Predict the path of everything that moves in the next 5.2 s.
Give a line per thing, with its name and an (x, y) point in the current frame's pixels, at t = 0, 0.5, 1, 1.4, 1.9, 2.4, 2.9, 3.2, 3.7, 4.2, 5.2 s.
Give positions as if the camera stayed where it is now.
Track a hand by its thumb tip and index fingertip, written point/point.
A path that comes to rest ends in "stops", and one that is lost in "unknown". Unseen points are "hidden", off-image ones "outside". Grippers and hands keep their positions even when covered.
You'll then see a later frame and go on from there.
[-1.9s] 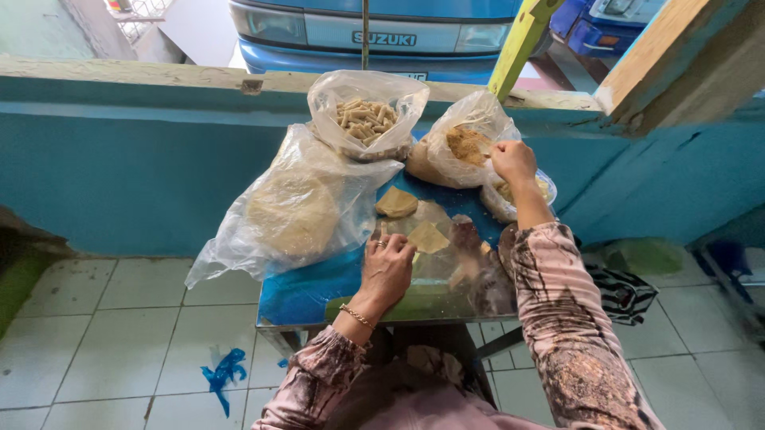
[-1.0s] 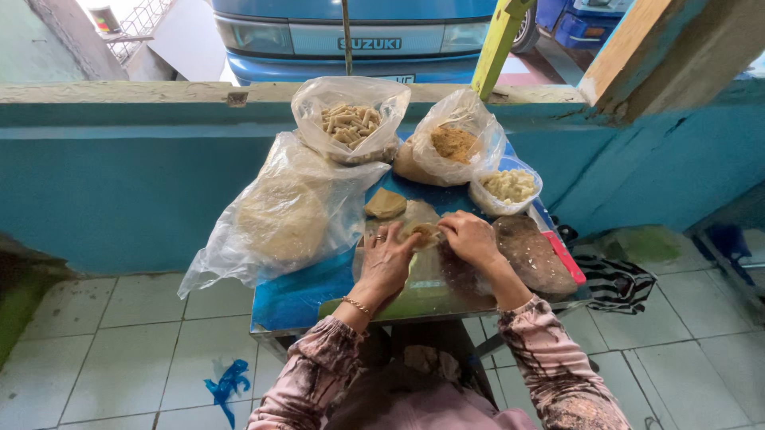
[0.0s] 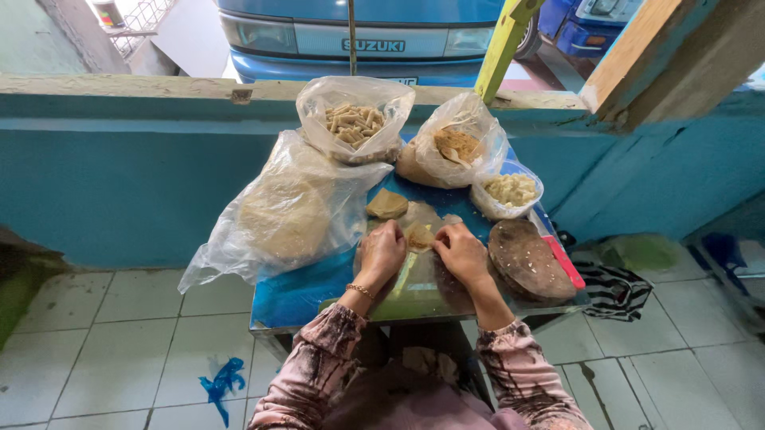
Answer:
pastry wrapper with brown filling: (418, 236) (420, 238) (418, 244) (416, 247) (416, 281) (415, 276) (417, 274) (415, 275) (413, 275) (392, 265) (371, 234)
left hand: (403, 237)/(398, 236) (410, 243)/(407, 238) (403, 249)/(408, 246) (410, 250)/(410, 254) (408, 275)/(408, 275) (409, 284)/(407, 285) (416, 281)/(409, 278) (410, 270)/(407, 266) (404, 277)/(407, 278) (400, 256)/(402, 253) (391, 257)/(396, 254)
right hand: (433, 242)/(439, 238) (432, 238)/(436, 234) (423, 256)/(422, 240) (419, 255)/(420, 251) (422, 282)/(423, 276) (421, 290)/(422, 284) (420, 283)/(425, 275) (416, 285)/(420, 279) (417, 284)/(417, 274) (412, 297)/(416, 268) (388, 212)/(391, 202)

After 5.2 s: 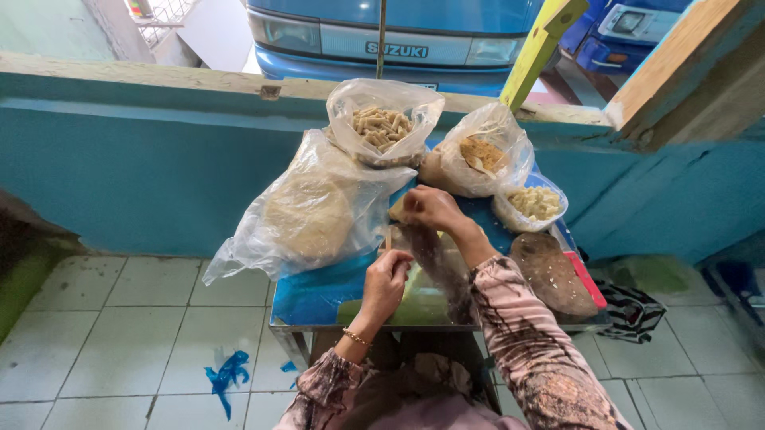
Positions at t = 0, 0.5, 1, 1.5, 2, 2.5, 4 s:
thin fan-shaped pastry wrapper: (400, 209) (405, 200) (423, 193) (450, 203) (414, 246) (420, 258) (418, 271)
left hand: (405, 262)/(410, 258) (412, 222)/(412, 203) (400, 233)/(402, 222) (407, 222)/(410, 214) (410, 252)/(410, 252) (419, 264)/(419, 260) (416, 263)/(413, 262)
right hand: (404, 216)/(407, 207) (406, 195)/(406, 194) (434, 173)/(432, 171) (464, 195)/(466, 191) (420, 263)/(421, 258) (430, 257)/(429, 253) (426, 268)/(426, 265)

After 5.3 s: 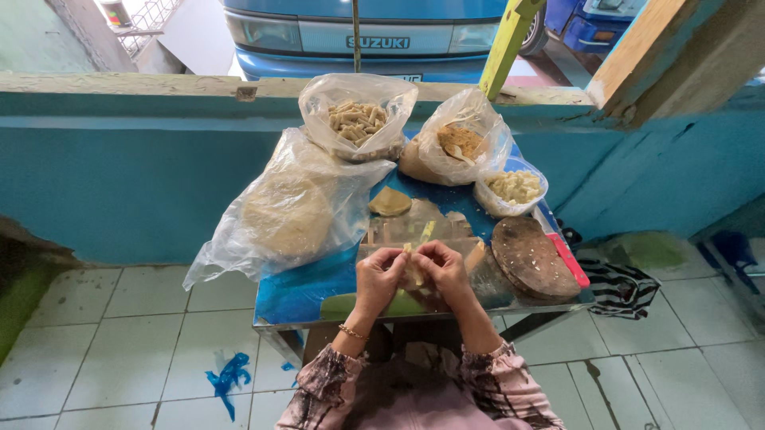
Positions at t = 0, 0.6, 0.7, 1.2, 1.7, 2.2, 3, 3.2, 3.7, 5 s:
thin fan-shaped pastry wrapper: (411, 263) (411, 262) (411, 263) (418, 250) (437, 230) (418, 237) stops
thin fan-shaped pastry wrapper: hidden hidden hidden (404, 266) (394, 252) (385, 252) (391, 254) (392, 254) (393, 255) (387, 248)
left hand: (405, 255)/(404, 252) (406, 256)/(407, 257) (407, 255)/(402, 257) (400, 251)/(401, 251) (379, 240)/(382, 241) (374, 240)/(378, 239) (383, 244)/(385, 242) (385, 244)/(388, 241) (388, 244)/(390, 243) (377, 241)/(379, 239)
right hand: (417, 256)/(417, 254) (418, 254)/(416, 252) (416, 255)/(415, 252) (432, 241)/(429, 239) (455, 219)/(453, 216) (411, 248)/(420, 238) (419, 227)/(423, 220) (427, 220)/(430, 215) (424, 211)/(423, 207) (423, 250)/(426, 244)

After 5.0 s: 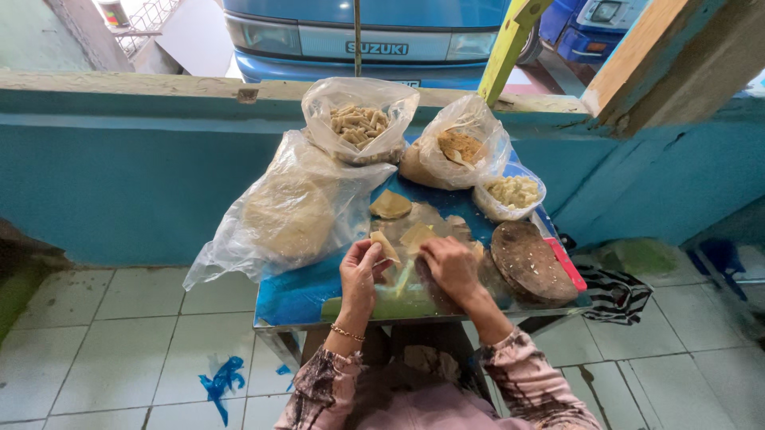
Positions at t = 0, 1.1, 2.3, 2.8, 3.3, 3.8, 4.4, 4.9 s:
thin fan-shaped pastry wrapper: (385, 251) (406, 259) (424, 253) stops
thin fan-shaped pastry wrapper: hidden hidden (389, 205) (389, 205) (389, 205) (387, 206) (413, 181) (417, 253)
left hand: (376, 244)/(377, 242) (396, 254)/(400, 251) (393, 252)/(399, 250) (397, 256)/(401, 252) (407, 275)/(410, 272) (396, 244)/(400, 233) (382, 228)/(386, 220) (406, 239)/(408, 236)
right hand: (421, 253)/(424, 247) (407, 266)/(408, 251) (425, 274)/(419, 265) (417, 279)/(412, 269) (403, 221)/(403, 217) (389, 201)/(390, 195) (414, 166)/(410, 167) (431, 239)/(423, 233)

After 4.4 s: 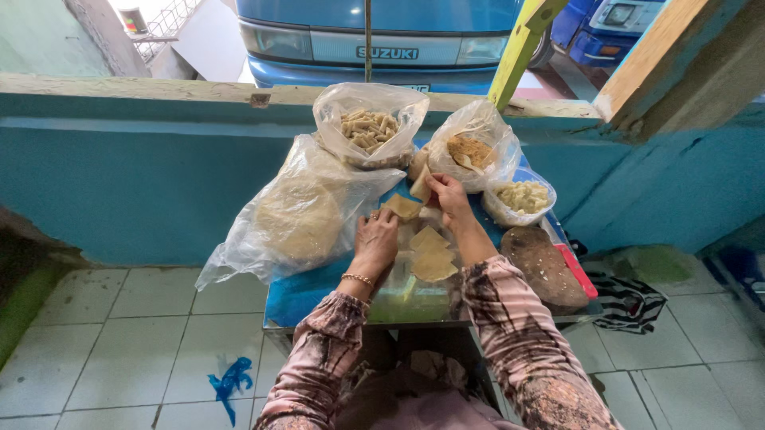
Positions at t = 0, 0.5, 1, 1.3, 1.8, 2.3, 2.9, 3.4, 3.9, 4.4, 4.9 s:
thin fan-shaped pastry wrapper: (422, 185) (426, 258) (432, 272) (434, 272) stops
thin fan-shaped pastry wrapper: hidden (398, 209) (398, 209) (398, 209) (398, 209) (391, 208) (389, 208) (392, 203) (411, 192) (411, 201) (418, 253)
left hand: (390, 232)/(394, 223) (414, 243)/(416, 240) (408, 271)/(410, 266) (414, 283)/(419, 278) (413, 285)/(416, 282) (399, 264)/(402, 260) (384, 247)/(386, 244) (391, 235)/(397, 210) (390, 232)/(391, 225) (404, 209)/(400, 207) (407, 251)/(405, 251)
right hand: (423, 170)/(419, 172) (439, 243)/(432, 237) (442, 293)/(436, 280) (444, 302)/(433, 283) (419, 232)/(421, 228) (393, 213)/(395, 208) (390, 213)/(395, 208) (392, 204)/(393, 198) (420, 174)/(416, 173) (416, 192)/(413, 190) (432, 242)/(425, 243)

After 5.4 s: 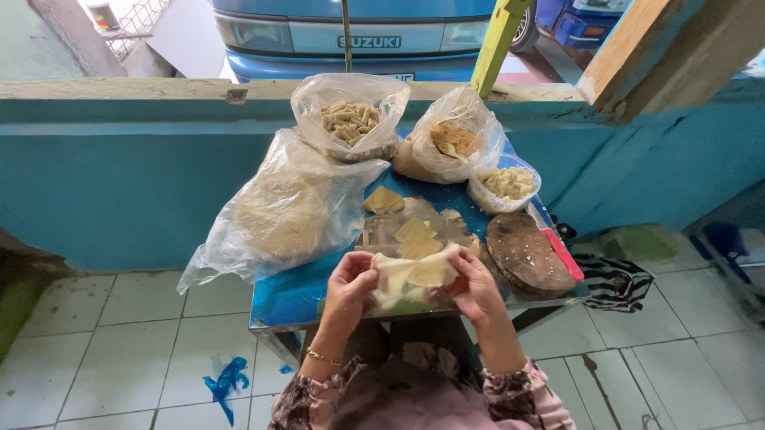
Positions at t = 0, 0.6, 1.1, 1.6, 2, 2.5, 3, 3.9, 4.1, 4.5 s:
thin fan-shaped pastry wrapper: (435, 265) (423, 280) stops
thin fan-shaped pastry wrapper: (390, 277) (367, 281) (385, 287) (424, 306) (432, 310) stops
left hand: (374, 271)/(374, 259) (359, 271)/(359, 259) (378, 280)/(379, 267) (416, 303)/(416, 284) (421, 305)/(415, 294) (414, 302)/(411, 299) (414, 300)/(414, 298) (411, 297)/(411, 293) (411, 297)/(412, 293) (418, 303)/(420, 298)
right hand: (456, 256)/(452, 250) (427, 292)/(429, 286) (418, 305)/(421, 287) (448, 296)/(429, 291) (446, 295)/(441, 290) (433, 282)/(433, 274) (492, 216)/(499, 194) (503, 203)/(508, 187) (493, 204)/(493, 192) (468, 256)/(449, 240)

